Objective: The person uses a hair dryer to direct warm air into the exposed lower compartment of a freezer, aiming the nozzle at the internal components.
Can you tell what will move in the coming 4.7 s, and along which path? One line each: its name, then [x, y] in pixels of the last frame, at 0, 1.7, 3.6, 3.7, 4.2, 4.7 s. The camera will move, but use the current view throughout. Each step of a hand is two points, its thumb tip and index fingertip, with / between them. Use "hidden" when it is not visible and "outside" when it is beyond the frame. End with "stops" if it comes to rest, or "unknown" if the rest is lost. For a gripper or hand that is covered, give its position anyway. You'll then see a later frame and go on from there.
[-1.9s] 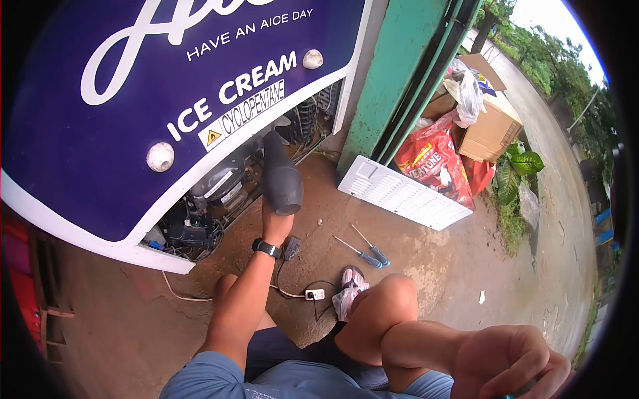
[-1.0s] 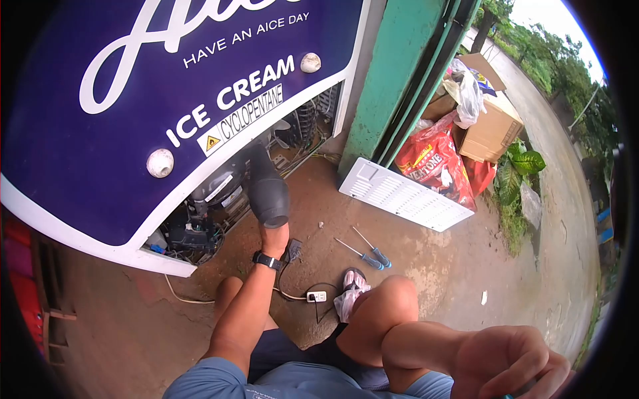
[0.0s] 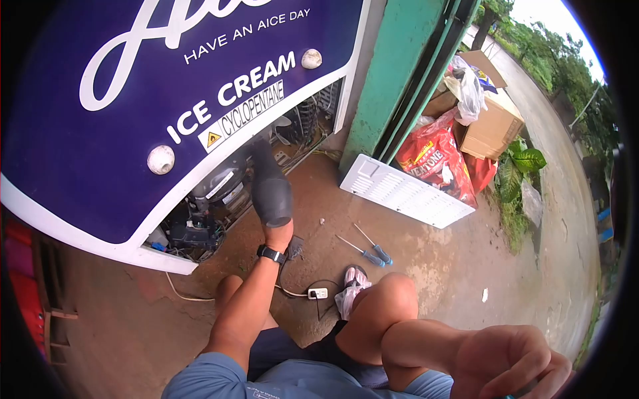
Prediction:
black hair dryer: [271, 193] [287, 175] [287, 177] [288, 175] [283, 178] [278, 186]
left hand: [285, 203]/[278, 192] [299, 190]/[297, 176] [299, 192]/[295, 178] [299, 190]/[295, 177] [297, 191]/[291, 179] [291, 199]/[284, 186]

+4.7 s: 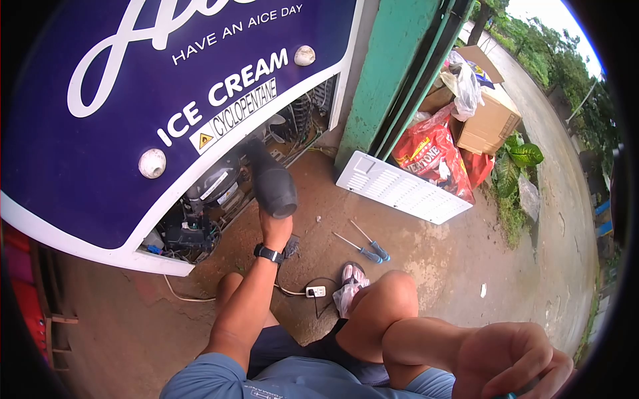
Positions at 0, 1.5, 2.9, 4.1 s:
black hair dryer: [273, 186] [251, 244] [168, 255] [169, 254]
left hand: [287, 198]/[279, 185] [269, 256]/[266, 246] [188, 262]/[190, 258] [190, 263]/[190, 257]

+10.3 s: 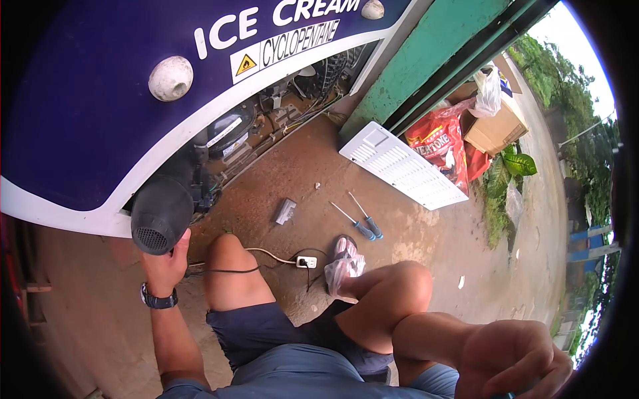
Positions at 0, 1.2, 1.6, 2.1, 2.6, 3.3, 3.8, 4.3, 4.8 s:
black hair dryer: [164, 208] [162, 210] [163, 211] [161, 209] [166, 207] [166, 214] [161, 212] [163, 208] [150, 222]
left hand: [185, 231]/[179, 221] [183, 232]/[176, 219] [184, 233]/[175, 218] [182, 233]/[176, 218] [188, 226]/[179, 214] [182, 241]/[177, 227] [173, 241]/[173, 232] [173, 243]/[171, 233] [167, 261]/[169, 248]

